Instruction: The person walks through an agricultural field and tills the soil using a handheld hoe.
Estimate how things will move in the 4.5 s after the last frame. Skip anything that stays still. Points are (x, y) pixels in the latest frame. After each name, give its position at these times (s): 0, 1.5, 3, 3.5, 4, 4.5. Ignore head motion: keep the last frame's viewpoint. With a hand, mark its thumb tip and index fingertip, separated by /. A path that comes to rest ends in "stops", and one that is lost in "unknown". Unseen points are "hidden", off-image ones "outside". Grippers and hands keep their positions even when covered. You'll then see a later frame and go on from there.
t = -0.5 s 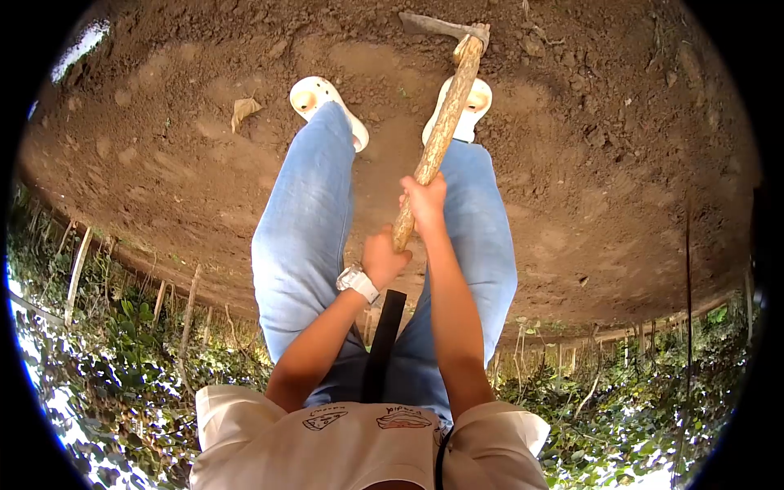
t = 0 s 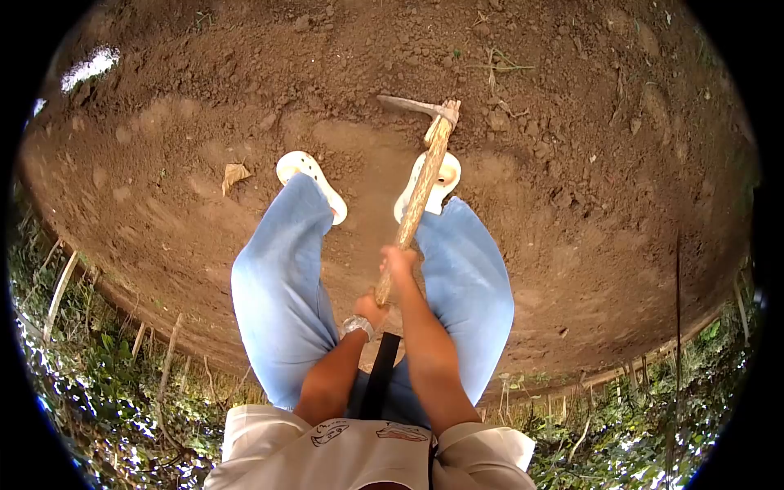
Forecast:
wooden-handled hoe: (424, 186) (448, 190) (437, 210) (457, 227) (469, 160) (455, 147)
left hand: (387, 303)/(378, 292) (410, 324)/(400, 311) (392, 340)/(388, 283) (401, 397)/(428, 311) (404, 294)/(401, 228) (400, 281)/(395, 223)
right hand: (385, 248)/(390, 248) (406, 260)/(413, 258) (406, 217)/(405, 220) (422, 227)/(420, 226) (429, 183)/(448, 185) (419, 182)/(451, 184)

